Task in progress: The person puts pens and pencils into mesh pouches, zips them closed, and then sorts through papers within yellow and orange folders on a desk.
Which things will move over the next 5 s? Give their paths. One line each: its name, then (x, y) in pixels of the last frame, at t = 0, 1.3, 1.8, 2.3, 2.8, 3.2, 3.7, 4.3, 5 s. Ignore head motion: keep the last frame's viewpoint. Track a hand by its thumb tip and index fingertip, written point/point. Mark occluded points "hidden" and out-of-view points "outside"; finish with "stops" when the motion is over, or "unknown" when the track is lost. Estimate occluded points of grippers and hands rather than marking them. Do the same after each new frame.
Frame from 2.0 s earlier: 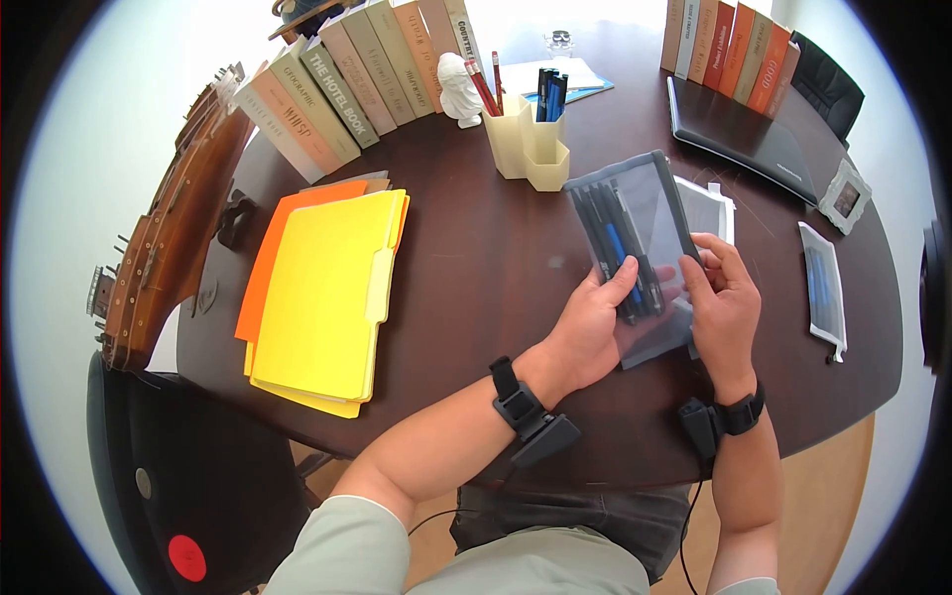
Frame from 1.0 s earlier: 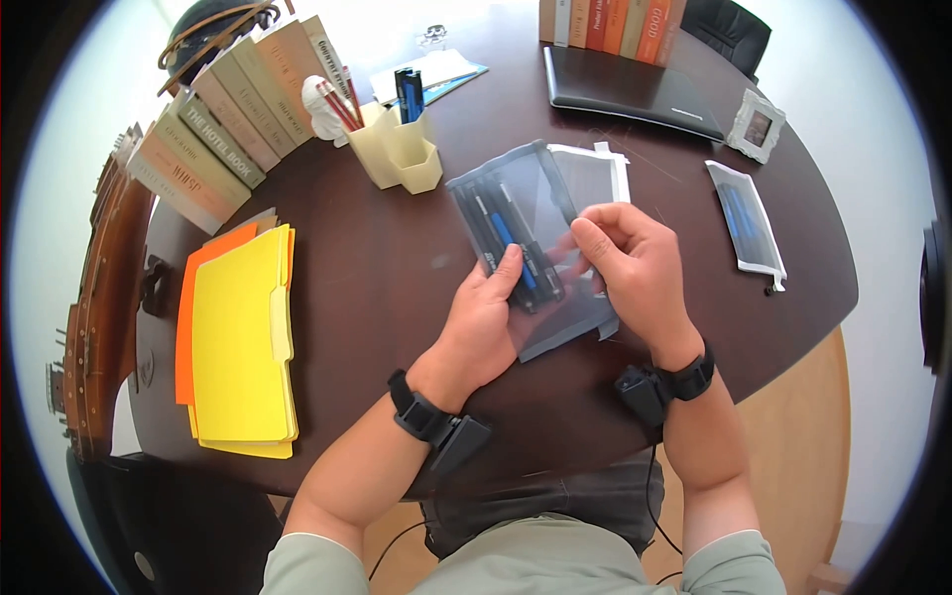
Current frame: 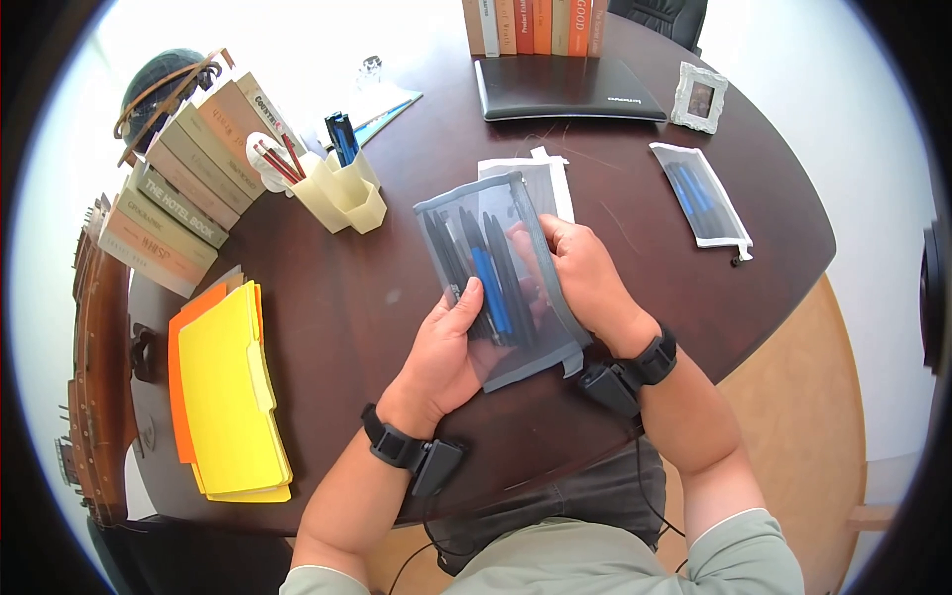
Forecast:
gray mesh zipper pouch: (500, 280) (494, 281) (493, 281) (485, 275) (486, 271) (482, 273) (477, 276) stops
bunch of black and blue pens: (485, 277) (483, 276) (482, 277) (468, 275) (462, 273) (459, 274) (464, 276) (462, 273) (457, 276)
clear gel pen with black grip: hidden (520, 238) (515, 271) (588, 223) (593, 210) (566, 216) (526, 261) (538, 232) (564, 204)
left hand: (474, 276)/(507, 269) (472, 276)/(497, 267) (465, 276)/(492, 269) (452, 272)/(478, 266) (447, 271)/(472, 262) (443, 270)/(480, 260) (446, 271)/(478, 254) (442, 271)/(474, 255) (435, 269)/(473, 259)
right hand: (517, 233)/(516, 248) (494, 256)/(506, 257) (500, 244)/(507, 254) (603, 173)/(563, 177) (626, 160)/(591, 154) (572, 180)/(566, 162) (524, 229)/(505, 209) (541, 215)/(525, 193) (559, 197)/(566, 167)

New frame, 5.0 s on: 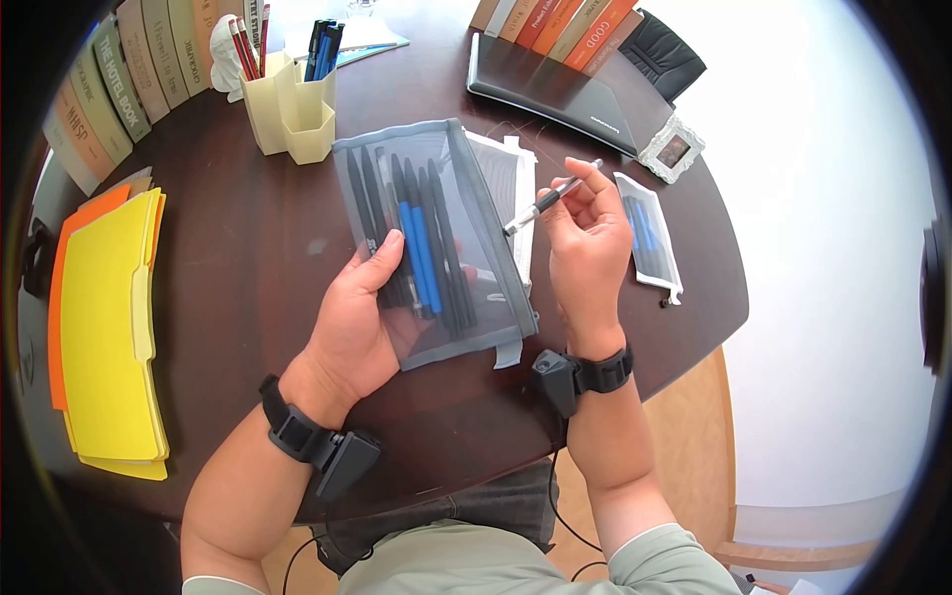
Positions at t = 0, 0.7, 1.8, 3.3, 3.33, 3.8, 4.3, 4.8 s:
gray mesh zipper pouch: (433, 244) (439, 252) (467, 263) (441, 246) (440, 245) (424, 220) (416, 215) (421, 223)
bunch of black and blue pens: (412, 242) (419, 244) (460, 277) (515, 257) (518, 257) (639, 218) (585, 176) outside
clear gel pen with black grip: (547, 201) (496, 248) hidden hidden hidden hidden hidden hidden
left hand: (391, 227)/(435, 228) (391, 227)/(439, 231) (402, 229)/(453, 233) (373, 210)/(438, 214) (371, 208)/(436, 209) (348, 188)/(407, 180) (336, 188)/(402, 183) (350, 194)/(415, 196)
right hand: (546, 192)/(563, 165) (497, 249)/(490, 203) (476, 302)/(446, 285) (495, 298)/(490, 289) (496, 298)/(492, 291) (604, 194)/(614, 174) (555, 129)/(551, 147) outside

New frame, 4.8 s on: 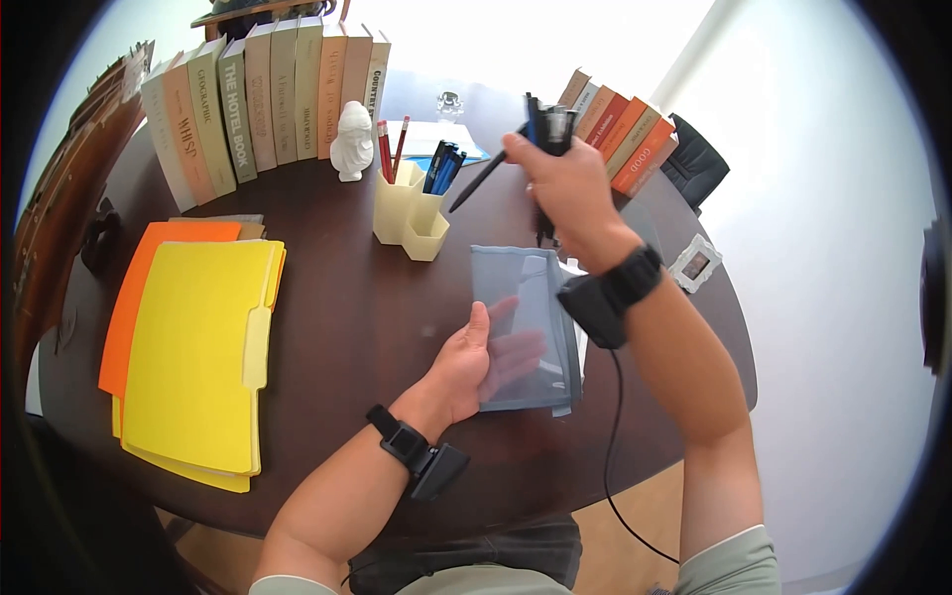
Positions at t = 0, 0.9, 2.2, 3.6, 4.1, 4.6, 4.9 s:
gray mesh zipper pouch: (522, 327) (522, 327) (520, 356) (520, 339) (520, 349) (518, 336) (517, 354)
bunch of black and blue pens: (546, 161) (487, 163) (453, 194) (457, 190) (454, 196) (457, 190) (430, 202)
right hand: (511, 141)/(517, 160) (495, 122)/(488, 143) (464, 150)/(458, 152) (459, 147)/(464, 158) (449, 166)/(461, 179) (474, 134)/(470, 143) (446, 154)/(445, 161)

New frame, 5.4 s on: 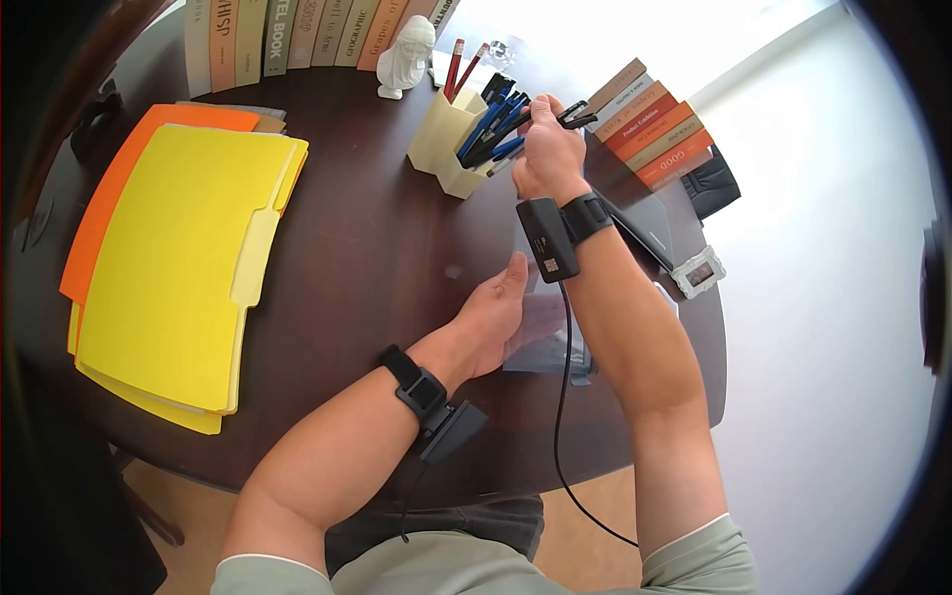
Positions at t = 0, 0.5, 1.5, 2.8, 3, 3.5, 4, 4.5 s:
gray mesh zipper pouch: (544, 309) (544, 317) (558, 292) (547, 315) (544, 317) (539, 318) (519, 323) (537, 277)
bunch of black and blue pens: (524, 134) (500, 137) (494, 131) stops
clear gel pen with black grip: hidden hidden (459, 194) (465, 195) (487, 178) (504, 145) hidden hidden
left hand: (519, 252)/(543, 273) (523, 250)/(549, 272) (520, 253)/(550, 268) (529, 256)/(558, 277) (526, 255)/(557, 279) (526, 255)/(555, 276) (521, 257)/(546, 271) (522, 245)/(535, 248)
right hand: (542, 95)/(535, 94) (519, 88)/(537, 85) (581, 66)/(576, 57) (456, 163)/(484, 135) (489, 145)/(512, 108) (517, 119)/(530, 99) (526, 92)/(544, 73) (652, 276)/(635, 274)

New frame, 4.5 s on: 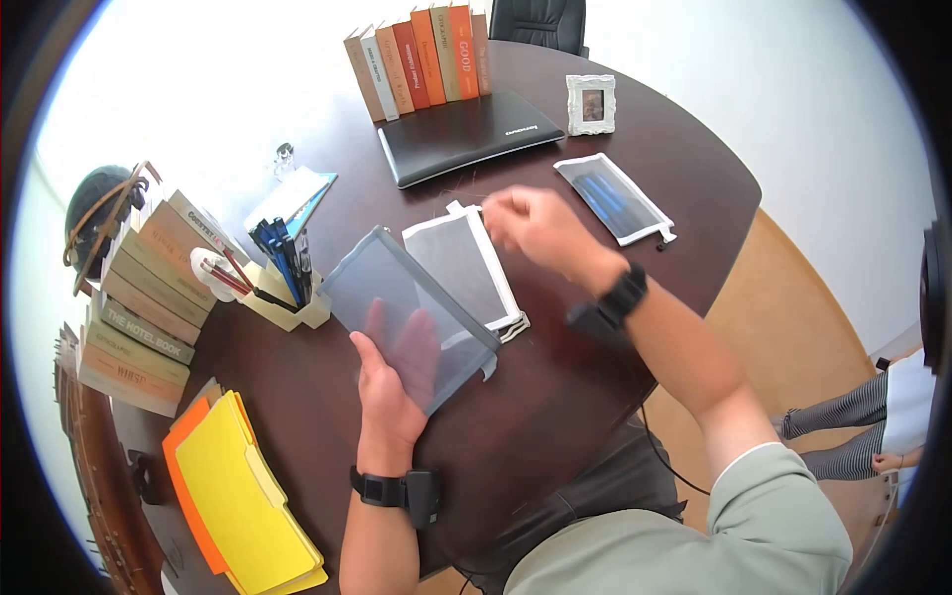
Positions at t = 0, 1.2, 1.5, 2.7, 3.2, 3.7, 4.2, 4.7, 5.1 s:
gray mesh zipper pouch: (409, 317) (506, 213) stops
white mesh pouch with blue pens: (611, 198) (611, 198) (610, 197) (366, 313) (381, 313) (390, 309) (432, 308) (462, 321) (449, 327)
bunch of blue pens: (602, 196) (602, 196) (602, 196) (357, 336) (368, 325) (385, 314) (432, 307) (460, 327) (424, 324)
left hand: (352, 332)/(382, 303) (373, 325)/(402, 306) (373, 324)/(403, 307) (359, 329)/(371, 302) (379, 343)/(390, 315) (421, 350)/(407, 312) (467, 362)/(435, 341) (493, 383)/(484, 385) (488, 379)/(463, 352)
right hand: (482, 211)/(482, 215) (525, 193)/(527, 154) (615, 193)/(633, 172) (448, 331)/(427, 293) (481, 319)/(470, 316) (478, 341)/(476, 337) (468, 332)/(468, 327) (494, 239)/(497, 238) (465, 298)/(456, 241)

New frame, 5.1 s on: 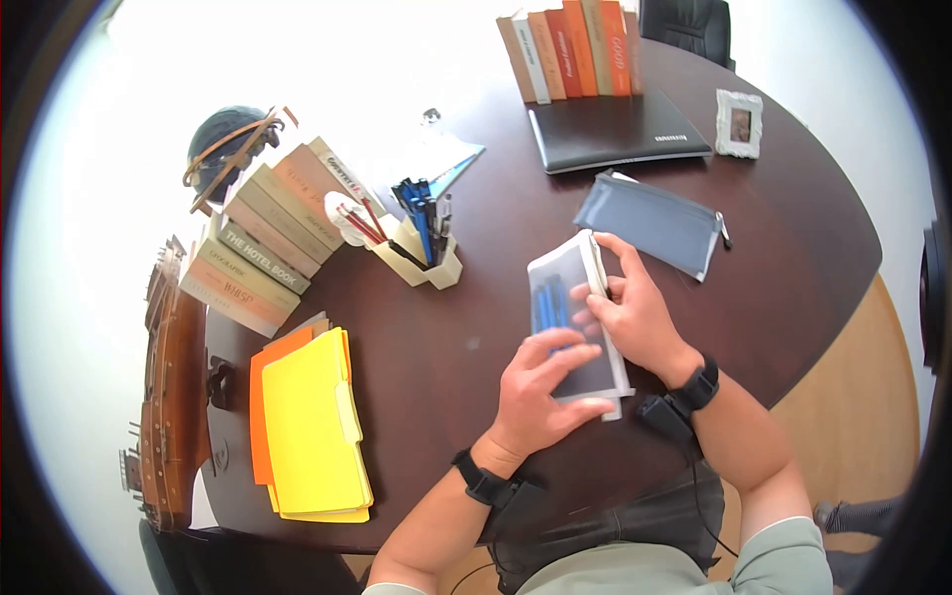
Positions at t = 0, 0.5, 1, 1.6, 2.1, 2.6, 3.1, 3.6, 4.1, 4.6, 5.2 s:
white mesh pouch with blue pens: (573, 320) (518, 319) (500, 322) (546, 336) (538, 334) (549, 333) (516, 327) stops
bunch of blue pens: (552, 312) (535, 342) (522, 336) (558, 348) (559, 332) (570, 324) (605, 271) (456, 138) (373, 186) (388, 193) (368, 181)
left hand: (596, 380)/(581, 348) (491, 311)/(528, 298) (481, 310)/(517, 297) (521, 322)/(555, 308) (507, 316)/(539, 300) (545, 327)/(556, 312) (521, 316)/(535, 312) stops
right hand: (595, 296)/(597, 238) (545, 286)/(534, 245) (552, 293)/(544, 303) (544, 331)/(549, 301) (544, 314)/(549, 295) (549, 289)/(553, 288) (600, 226)/(601, 241) (421, 102)/(432, 107) (343, 178)/(363, 179) (360, 189)/(381, 197) (331, 166)/(343, 164)

